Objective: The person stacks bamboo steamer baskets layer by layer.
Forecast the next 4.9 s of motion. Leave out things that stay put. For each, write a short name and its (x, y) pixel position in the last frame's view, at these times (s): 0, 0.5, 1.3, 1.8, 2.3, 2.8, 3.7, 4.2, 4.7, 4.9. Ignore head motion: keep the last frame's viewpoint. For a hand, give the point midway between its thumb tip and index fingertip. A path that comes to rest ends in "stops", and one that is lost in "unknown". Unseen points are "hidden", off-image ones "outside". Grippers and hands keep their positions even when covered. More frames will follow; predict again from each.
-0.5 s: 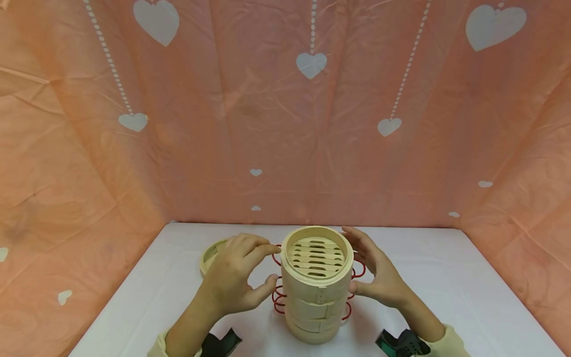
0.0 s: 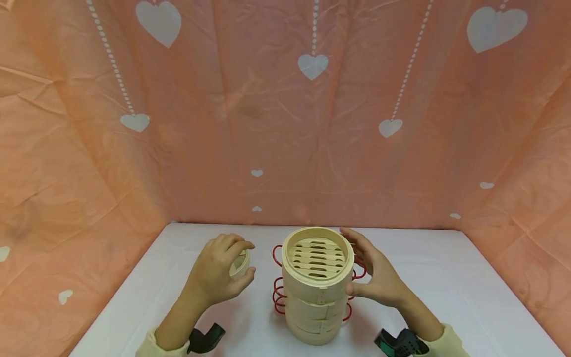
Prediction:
round bamboo steamer lid: (227, 261) (227, 261) (227, 261) (227, 261) (227, 257) (226, 257) (221, 255) (222, 242) (233, 233) (239, 228)
left hand: (250, 259) (241, 260) (231, 268) (227, 275) (226, 277) (225, 278) (223, 270) (222, 259) (230, 253) (234, 247)

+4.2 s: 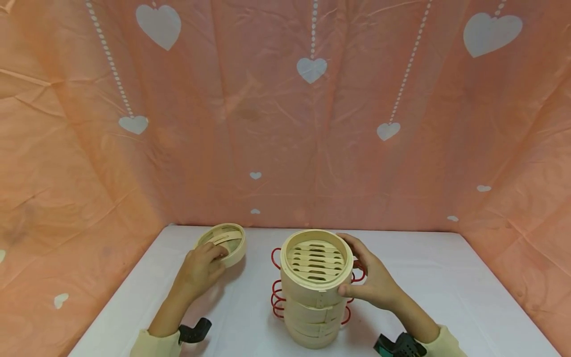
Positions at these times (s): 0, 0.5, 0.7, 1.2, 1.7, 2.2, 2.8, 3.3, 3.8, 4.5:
round bamboo steamer lid: (221, 245) (232, 235) (238, 230) (254, 222) (274, 213) (295, 224) (312, 236) (315, 240) (317, 243) (318, 246)
left hand: (221, 261) (229, 255) (233, 250) (246, 243) (264, 239) (283, 251) (296, 263) (301, 269) (302, 271) (302, 275)

